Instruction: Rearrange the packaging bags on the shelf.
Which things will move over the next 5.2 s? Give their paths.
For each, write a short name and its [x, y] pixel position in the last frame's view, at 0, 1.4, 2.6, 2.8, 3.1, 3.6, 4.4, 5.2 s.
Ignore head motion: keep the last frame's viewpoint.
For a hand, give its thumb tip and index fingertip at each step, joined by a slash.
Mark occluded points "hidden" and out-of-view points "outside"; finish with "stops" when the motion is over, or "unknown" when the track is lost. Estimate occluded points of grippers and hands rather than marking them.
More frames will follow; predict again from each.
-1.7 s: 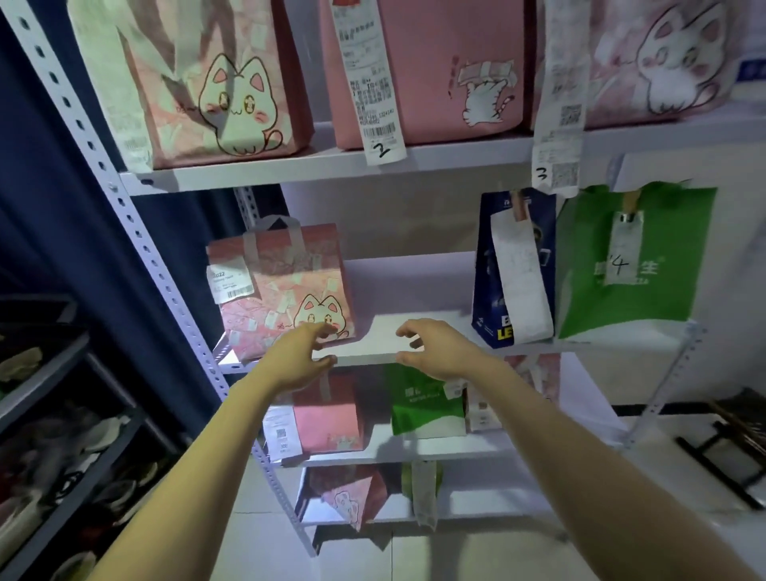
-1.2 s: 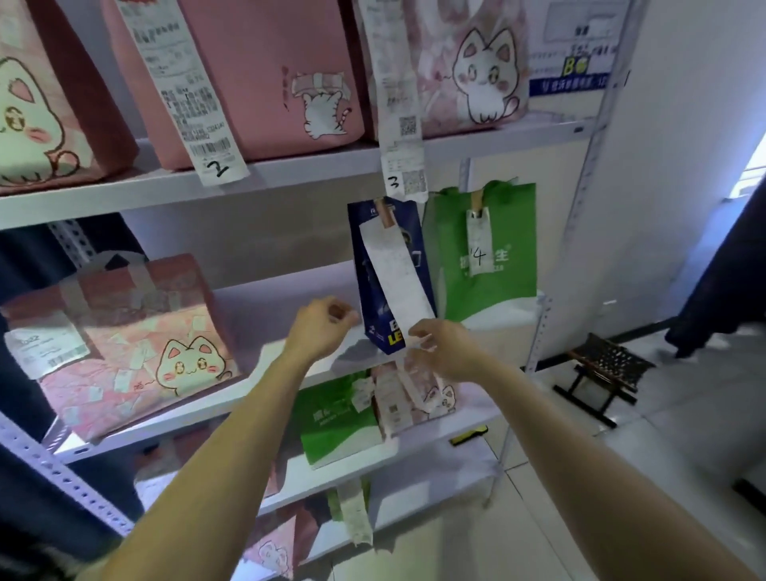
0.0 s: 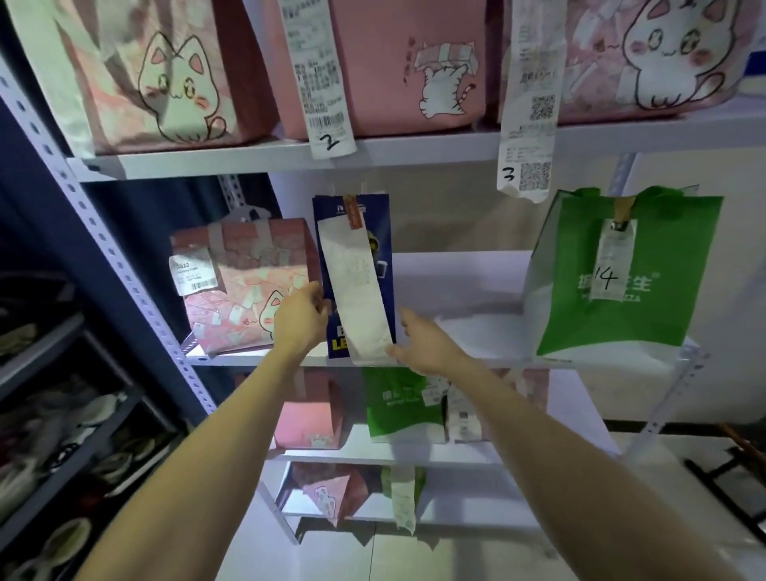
dark blue paper bag with long receipt: [356, 278] [340, 281] stops
green pizza bag tagged 14: [622, 276] [582, 277] [458, 271] stops
pink cat bag with small barcode label: [245, 285] [245, 285] [245, 285] [245, 285] [245, 285] [245, 285] [236, 284] [184, 319]
left hand: [322, 304]/[321, 307] [518, 325]/[520, 310] [391, 366]/[383, 351] [378, 407]/[373, 390] [306, 460]/[306, 441] [225, 442]/[228, 425] [207, 319]/[202, 315] [149, 342]/[138, 349]
right hand: [384, 348]/[393, 310] [598, 342]/[618, 323] [501, 373]/[503, 365] [465, 417]/[469, 409] [375, 467]/[384, 441] [299, 439]/[306, 413] [276, 369]/[286, 353] [268, 382]/[281, 377]

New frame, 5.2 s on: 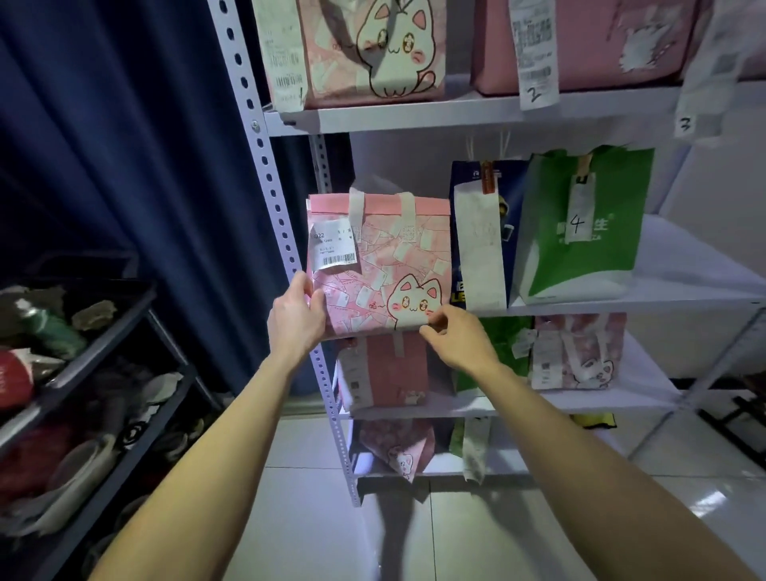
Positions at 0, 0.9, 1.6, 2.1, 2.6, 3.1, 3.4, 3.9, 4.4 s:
pink cat bag with small barcode label: [379, 264] [481, 475] [645, 540] [610, 500] [561, 444] [551, 438] stops
left hand: [315, 293]/[310, 299] [390, 490]/[384, 502] [554, 538]/[543, 523] [557, 516]/[538, 489] [524, 471]/[513, 443] [517, 477]/[508, 458] [542, 497]/[538, 483] [517, 419]/[511, 403] [463, 293]/[437, 266]
right hand: [422, 328]/[431, 324] [544, 470]/[545, 486] [686, 543]/[690, 558] [645, 511]/[647, 520] [593, 464]/[591, 459] [584, 474]/[588, 464] [600, 484]/[601, 474] [590, 396]/[585, 389] [498, 292]/[508, 274]

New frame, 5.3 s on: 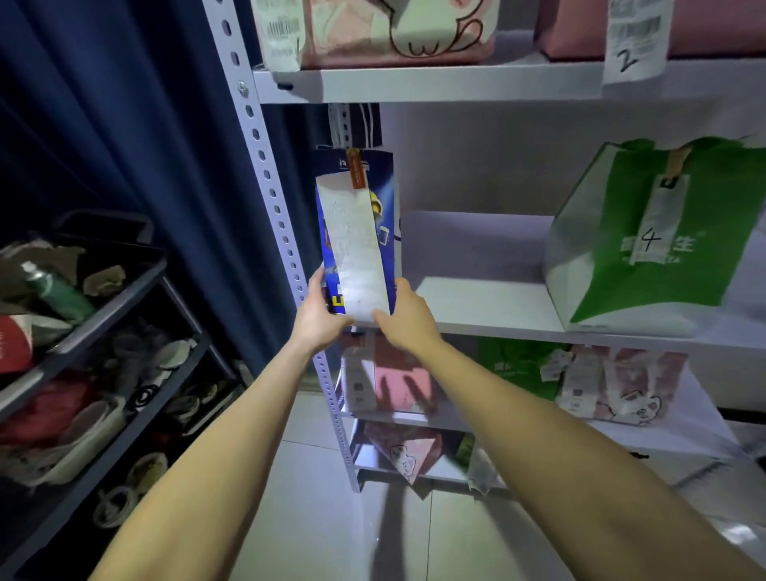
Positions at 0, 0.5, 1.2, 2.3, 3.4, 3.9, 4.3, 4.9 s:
green pizza bag tagged 14: [658, 237] [658, 237] [659, 240] [523, 238] [530, 250] stops
left hand: [358, 320]/[326, 267] [395, 329]/[396, 317] [591, 306]/[574, 279] [458, 336]/[446, 304] outside/[572, 564] outside/[526, 576] outside/[439, 568] [380, 539]/[378, 512]
right hand: [379, 311]/[393, 286] [447, 347]/[449, 330] [672, 314]/[704, 297] [558, 338]/[573, 321] outside/[676, 571] outside/[617, 575] outside/[534, 565] [445, 549]/[451, 526]

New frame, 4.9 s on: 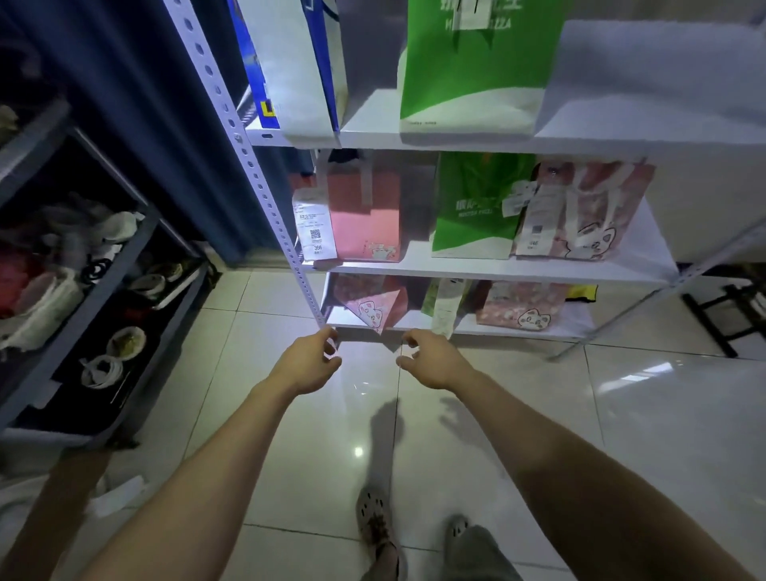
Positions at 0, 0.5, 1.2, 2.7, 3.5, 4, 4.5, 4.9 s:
pink cat bag with handwritten 3-1 label: [371, 301] [371, 301] [373, 293] [521, 336] [761, 59] [717, 22] [709, 24] [719, 24]
left hand: [338, 356]/[337, 337] [345, 356]/[344, 345] [345, 344]/[342, 338] [445, 363]/[446, 360] [607, 123]/[624, 107] [605, 85]/[601, 68] [599, 93]/[586, 80] [563, 138]/[558, 123]
right hand: [398, 358]/[405, 343] [390, 342]/[395, 338] [392, 324]/[390, 321] [567, 361]/[571, 356] outside outside [750, 107]/[755, 99] [753, 146]/[757, 135]

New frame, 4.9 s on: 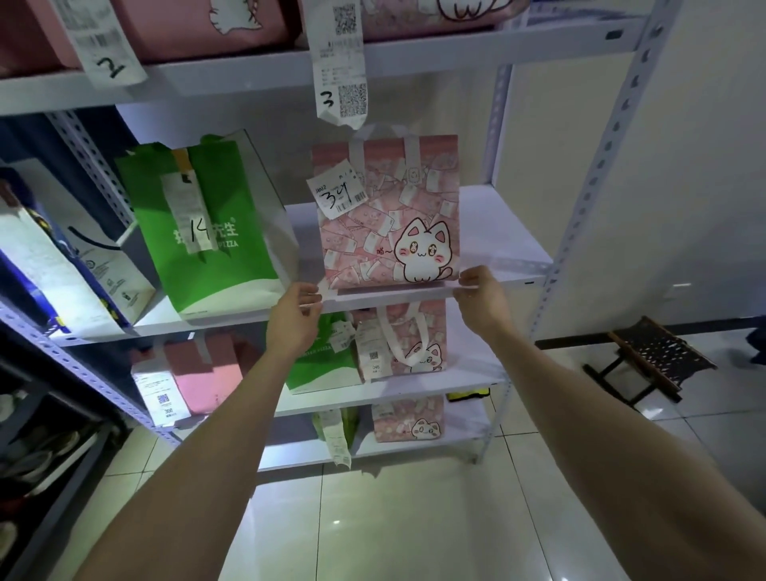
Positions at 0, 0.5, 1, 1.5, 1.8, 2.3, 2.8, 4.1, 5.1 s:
green pizza bag with crumpled receipt: [323, 356] [323, 356] [323, 356] [323, 356] [323, 356] [323, 356] [323, 356] [316, 344] [255, 439]
left hand: [317, 304]/[315, 292] [309, 392]/[310, 384] [292, 459]/[299, 440] [293, 561]/[298, 525] [270, 573]/[275, 534] [218, 554]/[230, 521] [244, 517]/[253, 491] [307, 380]/[295, 374] [253, 453]/[252, 446]
right hand: [461, 288]/[465, 278] [404, 383]/[409, 369] [384, 450]/[389, 432] [388, 535]/[390, 502] [369, 550]/[373, 514] [313, 542]/[321, 506] [321, 509]/[331, 485] [367, 384]/[374, 370] [341, 453]/[339, 458]

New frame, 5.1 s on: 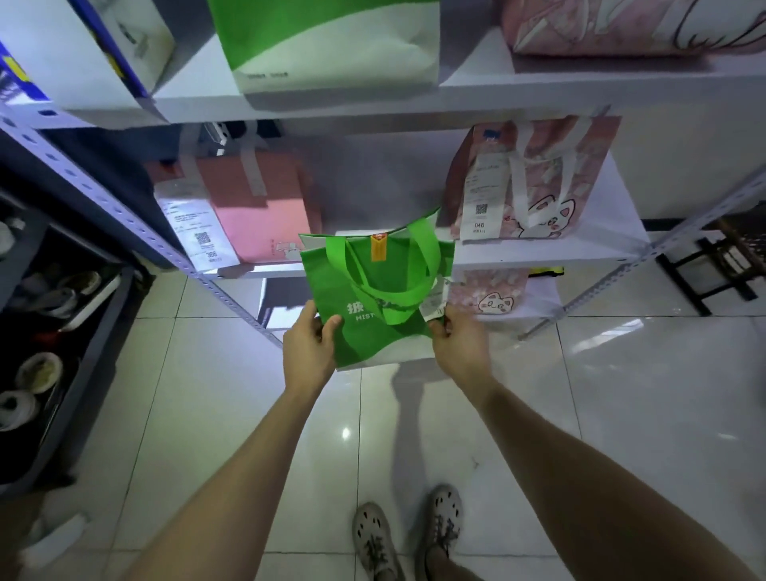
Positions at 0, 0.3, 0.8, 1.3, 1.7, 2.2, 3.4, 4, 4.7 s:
green pizza bag with crumpled receipt: [378, 300] [352, 361] [334, 369] [322, 349] [323, 347] [356, 392] stops
narrow light green bag with long receipt: [398, 295] [398, 295] [398, 295] [398, 295] [398, 295] [395, 294] [414, 292] [412, 199] [409, 193]
left hand: [334, 315]/[331, 306] [317, 361]/[313, 359] [300, 356]/[295, 354] [289, 303]/[290, 303] [300, 312]/[282, 299] [379, 303]/[374, 289] [386, 284]/[383, 274] [386, 236]/[383, 208] [377, 247]/[376, 223]
right hand: [442, 325]/[438, 329] [411, 361]/[402, 350] [369, 349]/[365, 341] [354, 298]/[349, 294] [353, 311]/[354, 301] [404, 292]/[416, 289] [439, 275]/[439, 277] [414, 228]/[431, 213] [412, 245]/[437, 224]

